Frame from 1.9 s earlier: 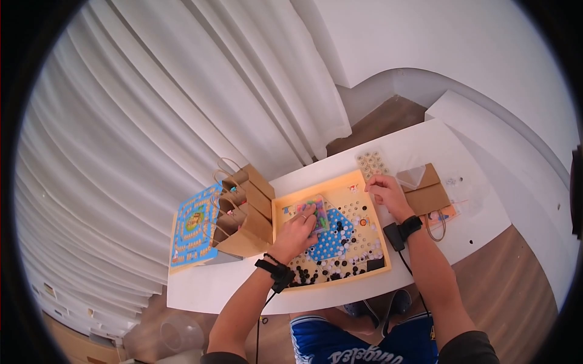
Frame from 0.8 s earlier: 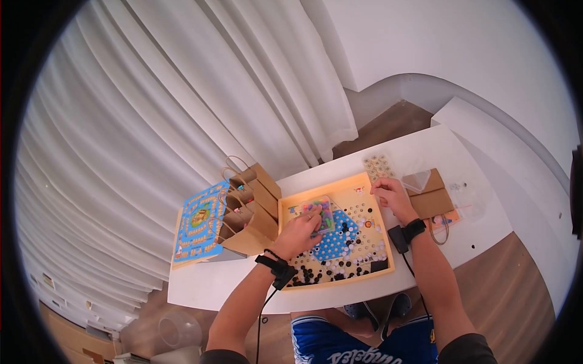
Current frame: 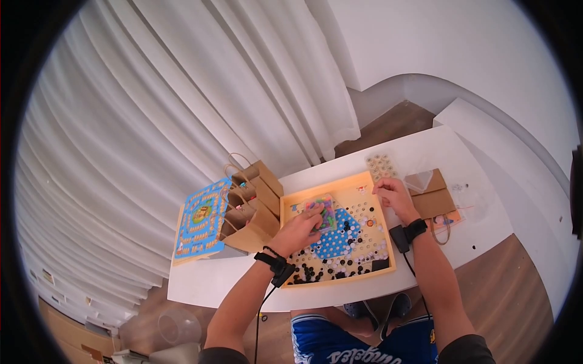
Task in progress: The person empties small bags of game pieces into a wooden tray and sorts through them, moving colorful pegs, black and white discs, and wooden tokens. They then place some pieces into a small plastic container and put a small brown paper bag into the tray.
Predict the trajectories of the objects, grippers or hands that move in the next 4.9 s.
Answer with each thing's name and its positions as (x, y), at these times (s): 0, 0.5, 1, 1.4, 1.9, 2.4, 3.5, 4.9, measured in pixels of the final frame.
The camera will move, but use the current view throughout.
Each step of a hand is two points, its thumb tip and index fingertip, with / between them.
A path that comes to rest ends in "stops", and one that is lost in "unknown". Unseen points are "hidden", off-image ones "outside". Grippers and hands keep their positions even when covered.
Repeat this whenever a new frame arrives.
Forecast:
left hand: (317, 234)/(312, 228) (318, 235)/(320, 219) (317, 234)/(321, 217) (322, 234)/(320, 217) (321, 232)/(321, 219) (322, 234)/(321, 220) (320, 234)/(323, 217) (296, 207)/(291, 203)
right hand: (377, 191)/(376, 193) (377, 191)/(376, 194) (376, 192)/(375, 195) (376, 192)/(375, 194) (376, 192)/(375, 195) (376, 192)/(375, 195) (375, 192)/(374, 194) (322, 202)/(328, 189)

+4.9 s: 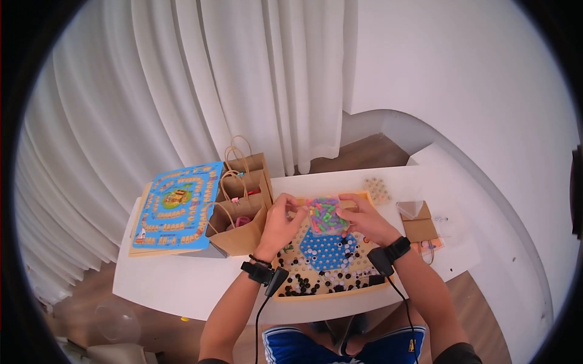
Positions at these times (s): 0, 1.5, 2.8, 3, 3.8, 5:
clear plastic box of colorful pegs: (327, 216) (305, 227) (393, 224) (387, 219) stops
small clear plastic container: (410, 207) (410, 207) (410, 207) (410, 207) (410, 207) (415, 185)
left hand: (309, 212)/(300, 207) (303, 223)/(301, 207) (303, 233)/(307, 225) (302, 234)/(307, 226) (297, 237)/(305, 227) (295, 239)/(305, 227)
right hand: (338, 211)/(338, 200) (310, 254)/(301, 204) (401, 242)/(388, 207) (397, 238)/(384, 208) (413, 192)/(423, 175) (424, 174)/(425, 172)

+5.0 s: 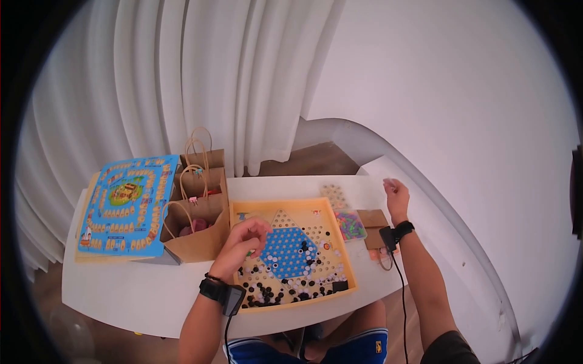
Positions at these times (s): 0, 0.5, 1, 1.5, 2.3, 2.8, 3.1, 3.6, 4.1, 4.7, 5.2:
small clear plastic container: (375, 194) (289, 224) (279, 223) (278, 226) (279, 227) (278, 226) (277, 225) (281, 222) stops
left hand: (259, 245)/(271, 234) (254, 244)/(264, 232) (253, 244)/(263, 231) (253, 245)/(263, 231) (253, 244)/(263, 231) (253, 244)/(263, 231) (253, 245)/(263, 231) (254, 244)/(263, 231) (255, 243)/(264, 232) (275, 247)/(281, 241) (278, 265)/(282, 255)
right hand: (385, 184)/(385, 182) (295, 201)/(292, 199) (293, 204)/(290, 196) (284, 234)/(277, 212) (286, 233)/(280, 214) (280, 240)/(279, 224) (278, 235)/(277, 223) (333, 206)/(331, 206) (380, 204)/(377, 213) (376, 208)/(373, 216) (375, 208)/(372, 217)

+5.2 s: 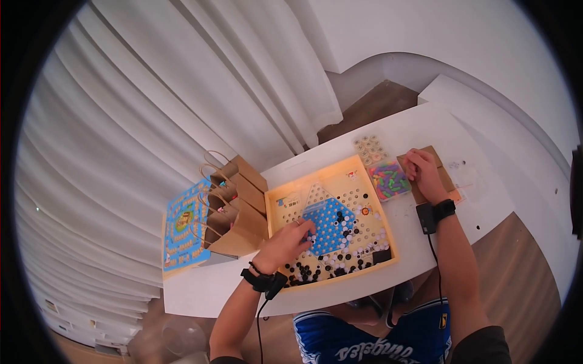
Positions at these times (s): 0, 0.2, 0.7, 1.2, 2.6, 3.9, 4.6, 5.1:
white game disc: hidden hidden hidden hidden (294, 245) (308, 247) (304, 205) hidden
left hand: (309, 244)/(311, 233) (312, 243)/(314, 238) (304, 239)/(308, 234) (307, 213)/(309, 209) (275, 223)/(278, 228) stops
right hand: (409, 152)/(409, 164) (409, 153)/(408, 165) (408, 153)/(408, 165) (407, 153)/(406, 164) (302, 256)/(295, 249) (312, 251)/(306, 246) (310, 209)/(305, 204) (334, 218)/(331, 213)

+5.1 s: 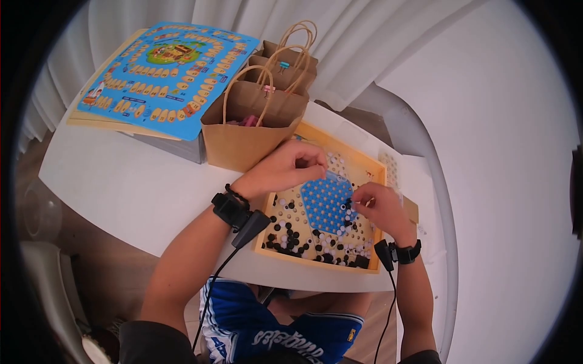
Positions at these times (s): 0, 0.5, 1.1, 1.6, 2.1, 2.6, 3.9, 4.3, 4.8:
white game disc: hidden hidden hidden hidden hidden hidden (360, 211) (358, 210) (356, 189)
right hand: (356, 206)/(356, 199) (350, 216)/(352, 211) (353, 220)/(353, 214) (353, 197)/(349, 184) (347, 224)/(345, 218) (347, 229)/(345, 223) (363, 214)/(363, 208) (361, 212)/(361, 208) (364, 190)/(360, 187)

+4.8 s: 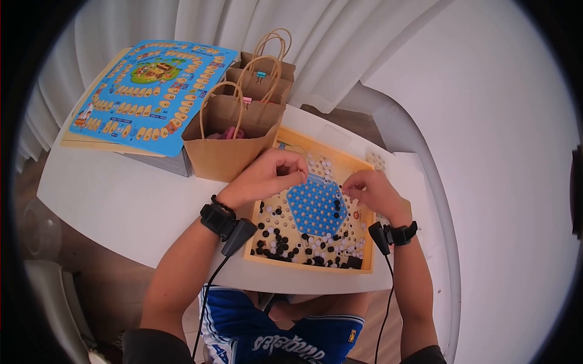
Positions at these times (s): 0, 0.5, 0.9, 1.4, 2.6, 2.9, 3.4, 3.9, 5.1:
white game disc: hidden hidden hidden hidden (339, 235) (336, 237) (334, 167) hidden hidden
left hand: (303, 179)/(302, 184) (304, 180)/(303, 184) (303, 180)/(302, 183) (304, 180)/(302, 183) (303, 180)/(301, 183) (303, 179)/(301, 183) (303, 180)/(302, 183) (301, 181)/(300, 185) (275, 190)/(279, 188)
right hand: (350, 191)/(346, 188) (342, 192)/(339, 186) (348, 202)/(347, 198) (350, 217)/(347, 214) (346, 236)/(344, 231) (341, 240)/(340, 232) (339, 176)/(338, 170) (399, 191)/(395, 189) (396, 201)/(394, 200)

